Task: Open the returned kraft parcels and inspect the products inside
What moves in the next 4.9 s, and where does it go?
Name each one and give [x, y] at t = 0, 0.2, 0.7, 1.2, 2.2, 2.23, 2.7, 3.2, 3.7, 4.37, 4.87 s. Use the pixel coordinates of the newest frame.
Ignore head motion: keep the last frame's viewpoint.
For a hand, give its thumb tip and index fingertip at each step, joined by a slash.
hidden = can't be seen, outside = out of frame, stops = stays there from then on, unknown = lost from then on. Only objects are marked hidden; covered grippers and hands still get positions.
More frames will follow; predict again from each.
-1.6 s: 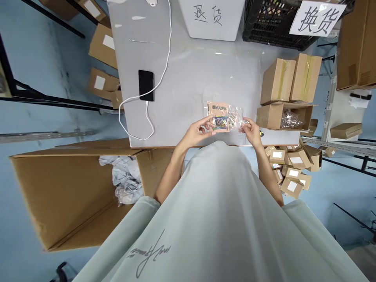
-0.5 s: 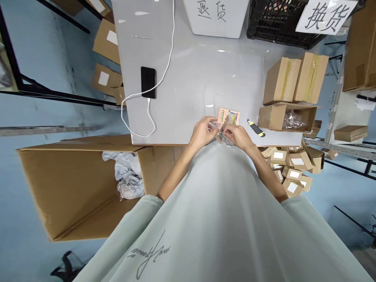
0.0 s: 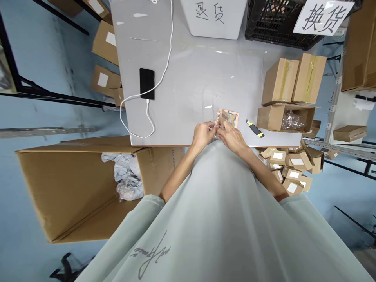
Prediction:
peach book with dark cover picture: [219, 124] [220, 124] [219, 118] [217, 120] [201, 123] [201, 123] [198, 119] [196, 118] [196, 121] [204, 126] [231, 121]
clear plastic bag: [220, 126] [220, 125] [220, 118] [218, 122] [212, 130] [213, 130] [204, 129] [204, 130] [207, 131] [211, 134] [186, 121]
left hand: [218, 126]/[220, 129] [215, 123]/[215, 127] [214, 119]/[213, 121] [215, 121]/[210, 120] [191, 118]/[190, 111] [191, 118]/[190, 111] [187, 115]/[185, 108] [182, 116]/[180, 107] [183, 118]/[183, 109] [192, 122]/[193, 117] [164, 114]/[163, 114]
right hand: [217, 134]/[215, 135] [221, 134]/[220, 136] [226, 124]/[234, 117] [224, 125]/[225, 128] [253, 128]/[254, 131] [253, 129]/[254, 132] [272, 118]/[269, 124] [231, 134]/[230, 135] [227, 130]/[230, 126] [220, 132]/[221, 130] [234, 128]/[240, 130]

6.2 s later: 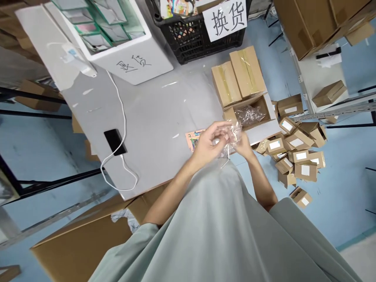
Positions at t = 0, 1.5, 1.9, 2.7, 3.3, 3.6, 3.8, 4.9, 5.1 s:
peach book with dark cover picture: [196, 142] [204, 143] [201, 144] [176, 149] [178, 155] [177, 160] [183, 148] [185, 159] [185, 150]
clear plastic bag: [230, 138] [250, 114] stops
left hand: [229, 134]/[229, 124] [197, 148]/[197, 137] [194, 147]/[193, 145] [157, 162]/[165, 157] [163, 160]/[171, 156] [171, 164]/[181, 159] [158, 160]/[173, 154] [169, 168]/[181, 159] [162, 162]/[175, 156]
right hand: [221, 137]/[222, 135] [210, 145]/[212, 142] unknown

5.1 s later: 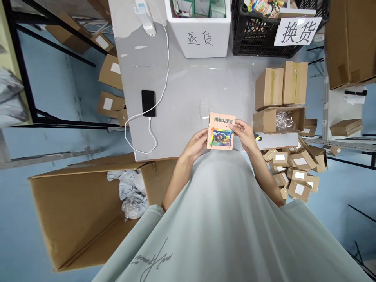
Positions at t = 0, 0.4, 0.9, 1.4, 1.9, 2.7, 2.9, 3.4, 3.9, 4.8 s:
peach book with dark cover picture: [221, 132] [223, 130] [221, 130] [227, 120] [247, 103] outside stops
left hand: [214, 134]/[217, 133] [217, 137]/[214, 132] [213, 128]/[208, 131] [223, 120]/[219, 120] [252, 100]/[245, 95] [233, 56]/[227, 52] [219, 97]/[215, 96] [220, 130]/[216, 128] [214, 128]/[210, 126] [208, 128]/[208, 121]
right hand: [228, 125]/[229, 124] [231, 128]/[232, 123] [230, 132]/[233, 135] [237, 122]/[235, 119] [265, 103]/[259, 103] [269, 51]/[266, 56] [245, 92]/[244, 93] unknown

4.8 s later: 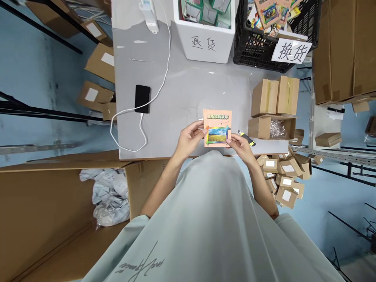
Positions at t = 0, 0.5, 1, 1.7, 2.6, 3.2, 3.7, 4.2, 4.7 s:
peach book with landscape cover picture: [217, 128] [215, 131] [214, 135] [214, 137] [229, 142] [230, 146] [233, 138] [250, 124] [270, 84]
left hand: [207, 130]/[207, 122] [213, 133]/[214, 126] [206, 130]/[203, 128] [214, 136]/[215, 132] [216, 142]/[215, 128] [215, 141]/[212, 128] [219, 135]/[216, 124] [233, 129]/[231, 115] [264, 90]/[258, 91]
right hand: [226, 140]/[222, 137] [221, 144]/[213, 142] [226, 139]/[224, 136] [219, 144]/[213, 143] [222, 136]/[217, 142] unknown

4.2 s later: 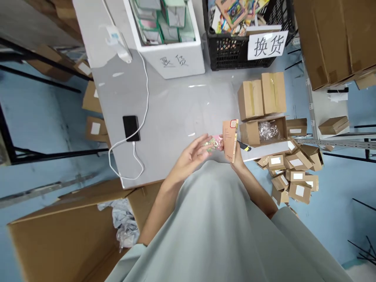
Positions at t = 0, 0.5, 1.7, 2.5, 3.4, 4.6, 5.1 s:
peach book with landscape cover picture: [230, 140] [238, 98] hidden hidden hidden hidden hidden
pink illustrated book: [214, 143] [214, 143] [212, 143] [191, 157] [198, 156] [188, 156] [194, 158]
left hand: [209, 152]/[209, 133] [237, 101]/[235, 99] [209, 146]/[204, 146] [187, 158]/[192, 152] [193, 158]/[196, 151] [208, 166]/[178, 140] [194, 170]/[184, 143]
right hand: [225, 136]/[219, 137] [245, 105]/[244, 100] [219, 145]/[221, 144] [205, 141]/[208, 135] [215, 153]/[214, 148] [202, 159]/[204, 150] [209, 155]/[209, 147]

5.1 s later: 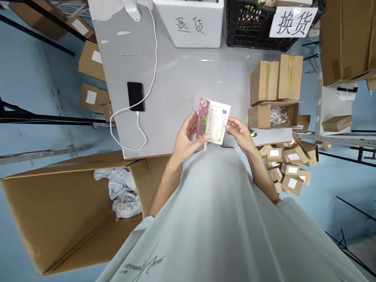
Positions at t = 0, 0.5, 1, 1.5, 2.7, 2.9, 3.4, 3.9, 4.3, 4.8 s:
pink illustrated book: [213, 121] [207, 123] [215, 122] [206, 126] stops
left hand: [209, 137]/[198, 112] [187, 125]/[198, 115] [213, 139]/[204, 115] [192, 135]/[197, 121] [198, 136]/[203, 125] [187, 133]/[198, 123] [210, 140]/[209, 127] [183, 129]/[197, 119] [184, 130]/[198, 120] [185, 130]/[201, 121]
right hand: [224, 125]/[221, 121] [233, 122]/[228, 118] [212, 134]/[222, 113] [231, 128]/[225, 116] [218, 129]/[215, 122] [227, 126]/[223, 120] [206, 135]/[207, 125] [225, 129]/[223, 120] [225, 129]/[222, 121] [219, 132]/[215, 123]

